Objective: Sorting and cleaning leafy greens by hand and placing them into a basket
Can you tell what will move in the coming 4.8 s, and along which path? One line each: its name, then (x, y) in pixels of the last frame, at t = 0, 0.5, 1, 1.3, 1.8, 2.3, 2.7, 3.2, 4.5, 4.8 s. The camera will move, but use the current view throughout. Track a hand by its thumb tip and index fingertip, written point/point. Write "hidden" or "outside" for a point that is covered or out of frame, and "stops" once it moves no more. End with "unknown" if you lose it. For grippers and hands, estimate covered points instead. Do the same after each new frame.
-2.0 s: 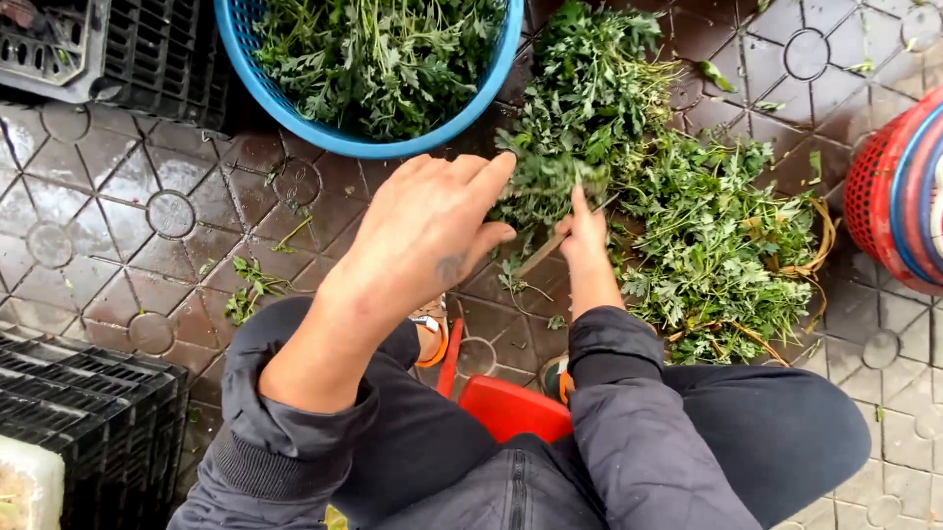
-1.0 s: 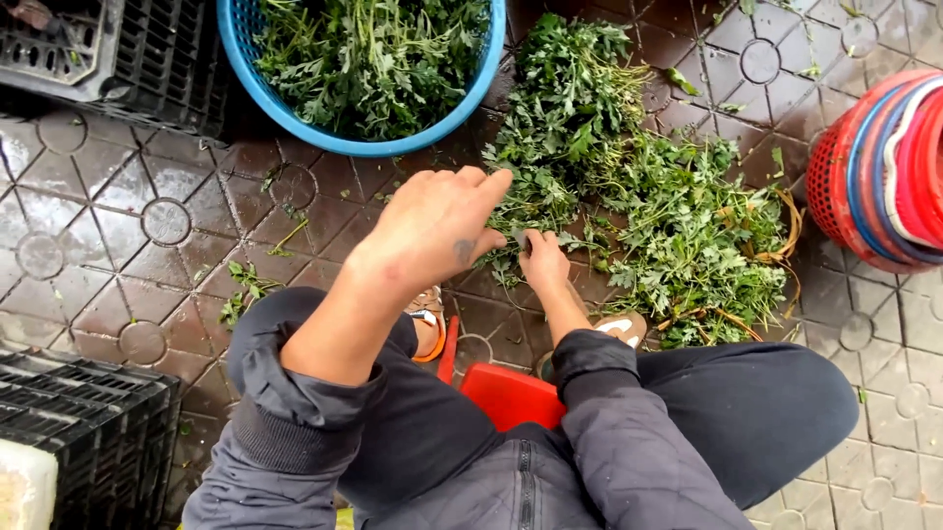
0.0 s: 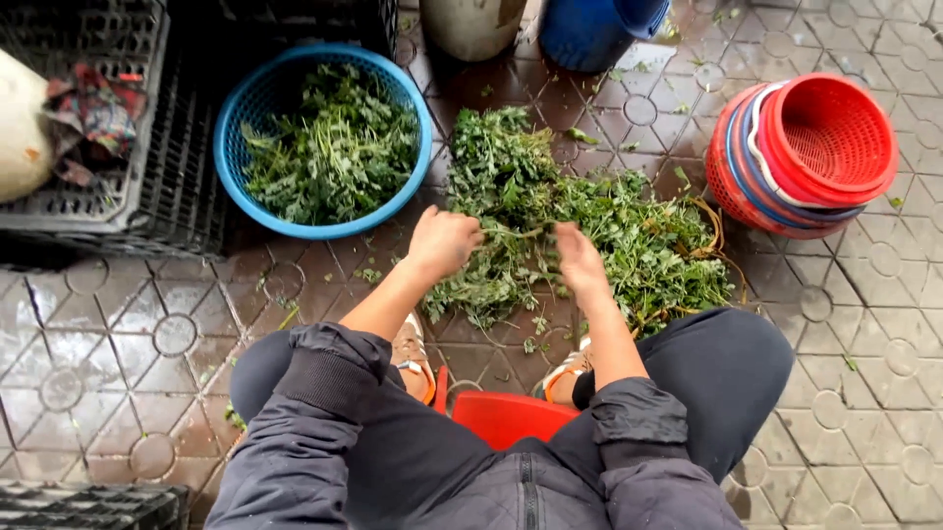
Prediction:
knife with wooden handle: (541, 302) (541, 293) (503, 275) (488, 267) (507, 244) (597, 318) (537, 292) hidden (536, 304) (552, 280)
leafy green sprig: (501, 250) (518, 235) (343, 148) hidden hidden hidden hidden hidden hidden hidden
leafy green sprig: hidden hidden hidden hidden (466, 242) (513, 228) (515, 240) (327, 132) hidden hidden
leafy green sprig: hidden hidden hidden hidden hidden hidden hidden hidden (513, 223) (339, 137)
left hand: (483, 240)/(471, 242) (514, 241)/(511, 254) (356, 158)/(302, 112) (389, 181)/(368, 143) (436, 207)/(435, 181) (507, 229)/(497, 234) (501, 245)/(493, 250) (357, 172)/(319, 126) (521, 227)/(513, 227) (409, 167)/(401, 173)
right hand: (557, 229)/(544, 234) (542, 221)/(530, 217) (540, 261)/(538, 262) (478, 266)/(478, 264) (488, 256)/(491, 248) (591, 238)/(587, 244) (555, 216)/(546, 211) (516, 259)/(515, 256) (544, 226)/(527, 216) (598, 208)/(582, 220)

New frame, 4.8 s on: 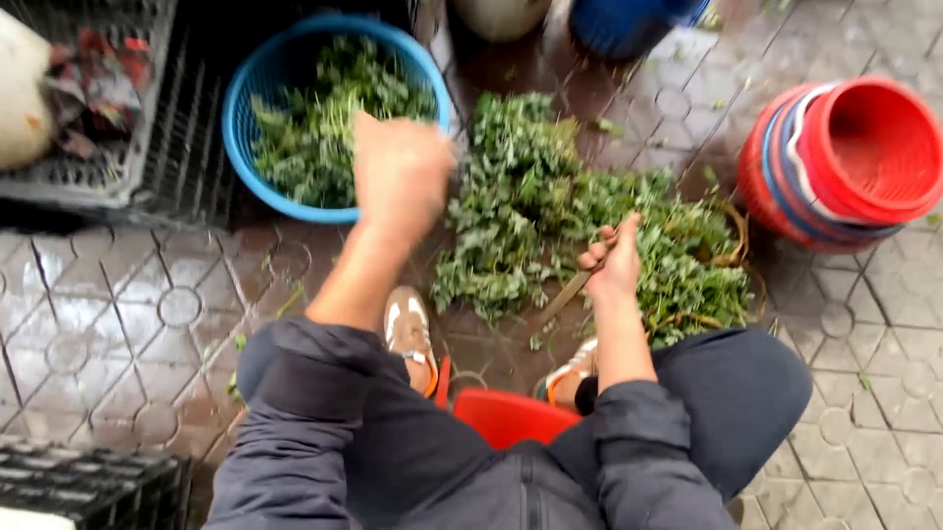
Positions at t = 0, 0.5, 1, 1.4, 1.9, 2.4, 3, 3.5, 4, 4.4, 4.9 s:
knife with wooden handle: (572, 289) (530, 305) (503, 315) (520, 304) (539, 293) hidden hidden hidden hidden hidden (629, 350)
small bunch of leafy greens: hidden hidden hidden hidden hidden (492, 280) (494, 268) (486, 231) (524, 211) (539, 208) (540, 239)
left hand: (430, 161)/(422, 169) (405, 185)/(394, 144) (427, 224)/(423, 181) (437, 246)/(440, 198) (443, 255)/(442, 207) (466, 244)/(464, 204) (430, 241)/(416, 242) (480, 261)/(475, 250) (499, 280)/(466, 249) (466, 230)/(456, 233) (516, 232)/(506, 227)
right hand: (629, 217)/(609, 228) (532, 261)/(529, 261) (511, 269)/(524, 274) (552, 278)/(556, 277) (508, 291)/(506, 284) (510, 270)/(513, 261) (518, 258)/(526, 237) unknown

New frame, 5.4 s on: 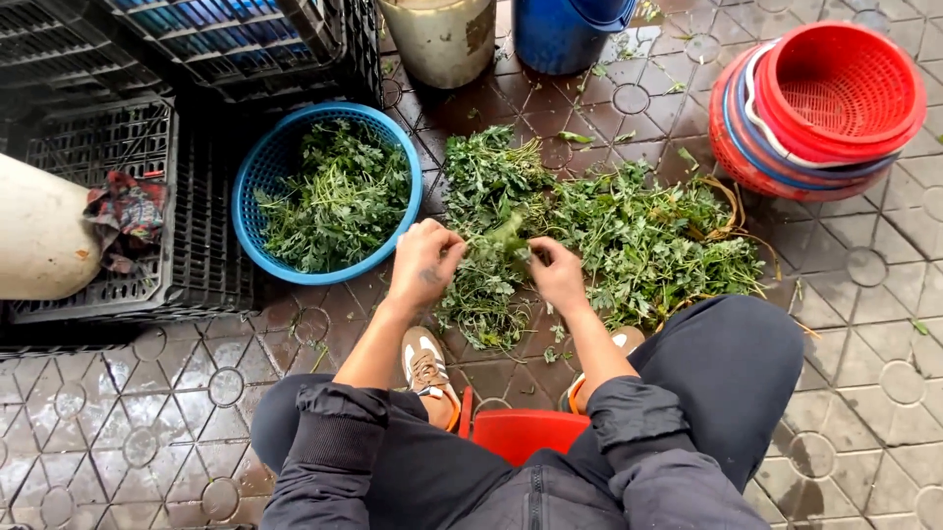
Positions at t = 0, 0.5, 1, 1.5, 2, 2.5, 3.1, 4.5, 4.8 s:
knife with wooden handle: (565, 337) (565, 337) (565, 337) (567, 311) (568, 290) (569, 272) (595, 269) (623, 277) (592, 291)
small bunch of leafy greens: (498, 244) (456, 242) (486, 252) (505, 248) (509, 249) (541, 232) (530, 247) (418, 191) (333, 206)
left hand: (464, 249)/(460, 251) (429, 257)/(438, 264) (475, 262)/(479, 273) (490, 285)/(480, 294) (488, 234)/(483, 221) (543, 204)/(541, 198) (542, 224)/(533, 206) (378, 167)/(366, 164) (280, 194)/(255, 176)
right hand: (522, 259)/(519, 244) (514, 279)/(534, 281) (505, 264)/(498, 247) (493, 253)/(497, 243) (496, 278)/(501, 263) (546, 273)/(557, 256) (583, 226)/(566, 220) (688, 237)/(666, 231) (544, 256)/(542, 250)

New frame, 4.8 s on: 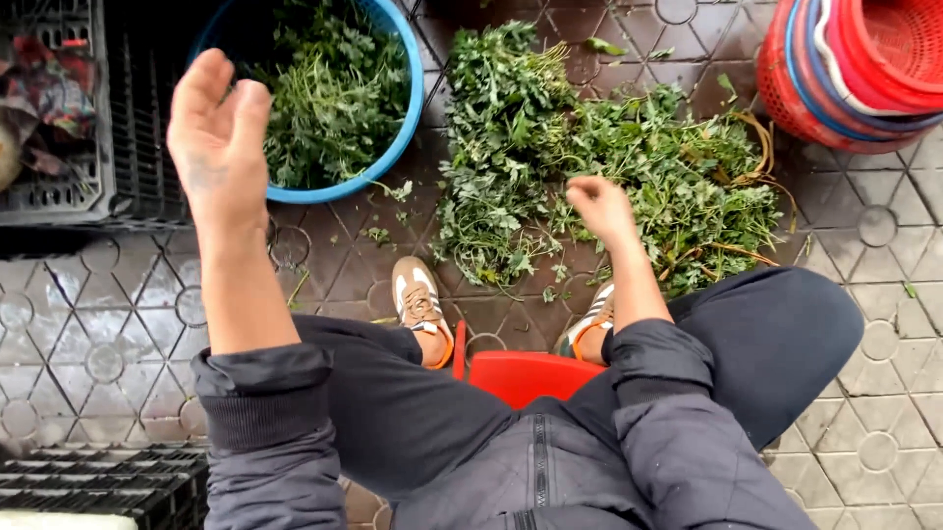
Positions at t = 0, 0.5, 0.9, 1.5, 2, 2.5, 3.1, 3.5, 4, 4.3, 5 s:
knife with wooden handle: (618, 239) (570, 261) (540, 275) (559, 264) (585, 249) (572, 241) (558, 265) (548, 281) (595, 260) (573, 250) (523, 229)
small bunch of leafy greens: hidden hidden hidden (486, 210) (504, 227) (507, 202) (486, 195) (498, 215) (502, 230) (481, 200) (470, 192)
left hand: (255, 87)/(217, 56) (342, 179)/(355, 146) (346, 164)/(345, 158) (359, 113)/(351, 76) (480, 191)/(483, 187) (487, 199)/(490, 205) (459, 190)/(459, 195) (489, 198)/(489, 203) (502, 202)/(506, 211) (476, 180)/(480, 192) (464, 194)/(461, 210)
right hand: (568, 192)/(565, 185) (509, 242)/(517, 240) (485, 251)/(488, 244) (518, 217)/(514, 214) (539, 197)/(524, 195) (541, 195)/(543, 175) (563, 192)/(579, 190) (519, 190)/(510, 179) (623, 150)/(594, 152) (581, 180)/(583, 167) (485, 207)/(494, 175)

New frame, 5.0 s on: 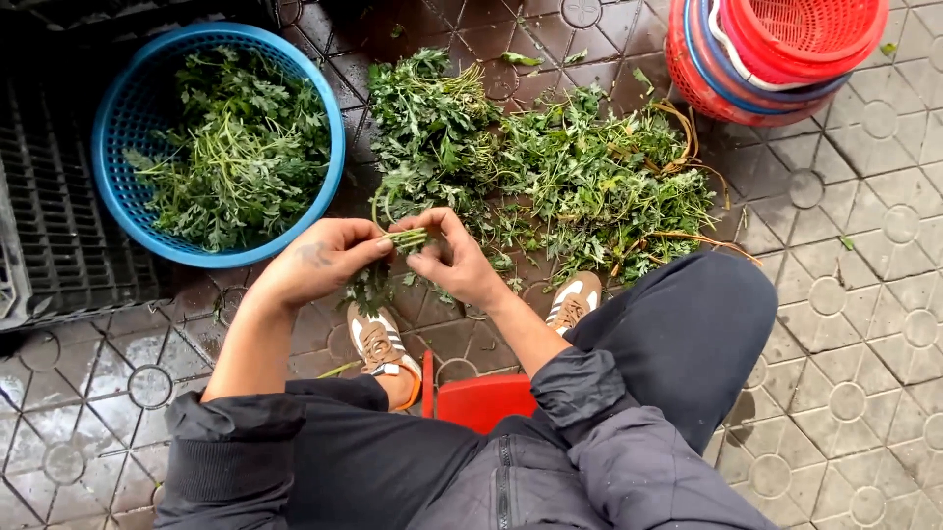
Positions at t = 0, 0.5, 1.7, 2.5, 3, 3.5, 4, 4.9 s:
knife with wooden handle: (446, 280) hidden (588, 224) (480, 249) (494, 246) (508, 243) (524, 240) (468, 257)
small bunch of leafy greens: (386, 253) (294, 166) (193, 159) hidden hidden hidden hidden hidden
small bunch of leafy greens: hidden hidden hidden hidden hidden (439, 232) (434, 206) (447, 255)
left hand: (387, 250)/(388, 265) (297, 178)/(290, 193) (379, 260)/(366, 198) (382, 282)/(365, 229) (354, 297)/(339, 252) (368, 288)/(354, 238) (378, 279)/(362, 232) (387, 284)/(369, 239)
right hand: (410, 259)/(415, 224) (565, 190)/(578, 179) (627, 175)/(643, 167) (447, 204)/(452, 205) (503, 238)/(507, 231) (458, 231)/(459, 209) (461, 233)/(460, 226) (458, 266)/(466, 258)

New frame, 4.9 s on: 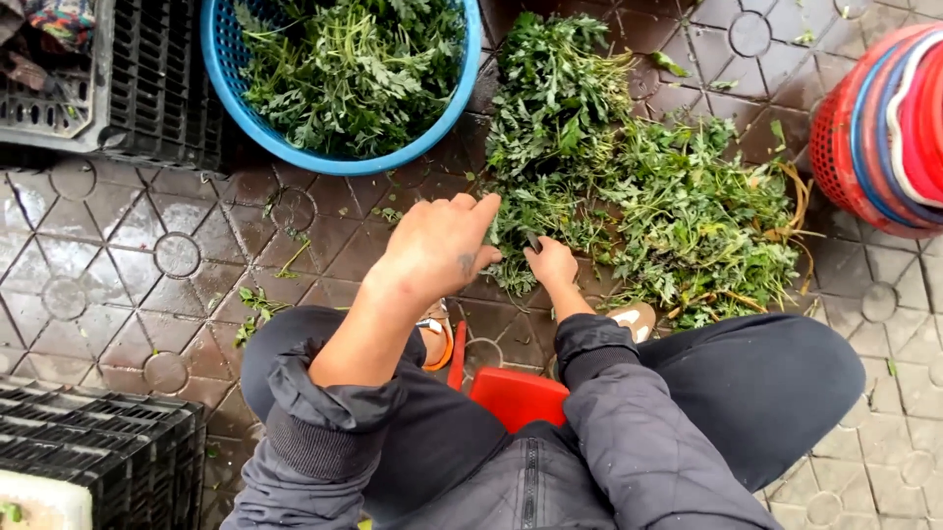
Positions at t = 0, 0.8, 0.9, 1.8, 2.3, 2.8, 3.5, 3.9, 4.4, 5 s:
knife with wooden handle: (536, 246) (598, 283) (596, 292) (630, 323) (623, 321) (619, 319) (588, 279) (584, 281) (596, 314) (607, 302)
small bunch of leafy greens: (516, 236) (542, 270) (543, 266) (523, 248) (577, 295) (364, 84) hidden hidden hidden hidden
leafy green sprig: hidden hidden hidden hidden hidden hidden (571, 221) (604, 195) (543, 203) (428, 89)
left hand: (494, 257)/(492, 204) (561, 251)/(555, 238) (564, 244)/(561, 239) (544, 197)/(544, 201) (581, 265)/(571, 265) (237, 16)/outside (518, 152)/(507, 153) (569, 192)/(569, 189) (545, 203)/(539, 208) (393, 94)/(344, 94)
right hand: (525, 251)/(533, 246) (570, 237)/(577, 246) (570, 233)/(573, 238) (614, 236)/(612, 196) (656, 202)/(636, 206) (530, 298)/(514, 289) (605, 212)/(609, 201) (584, 222)/(587, 207) (595, 220)/(588, 189) (643, 229)/(637, 238)

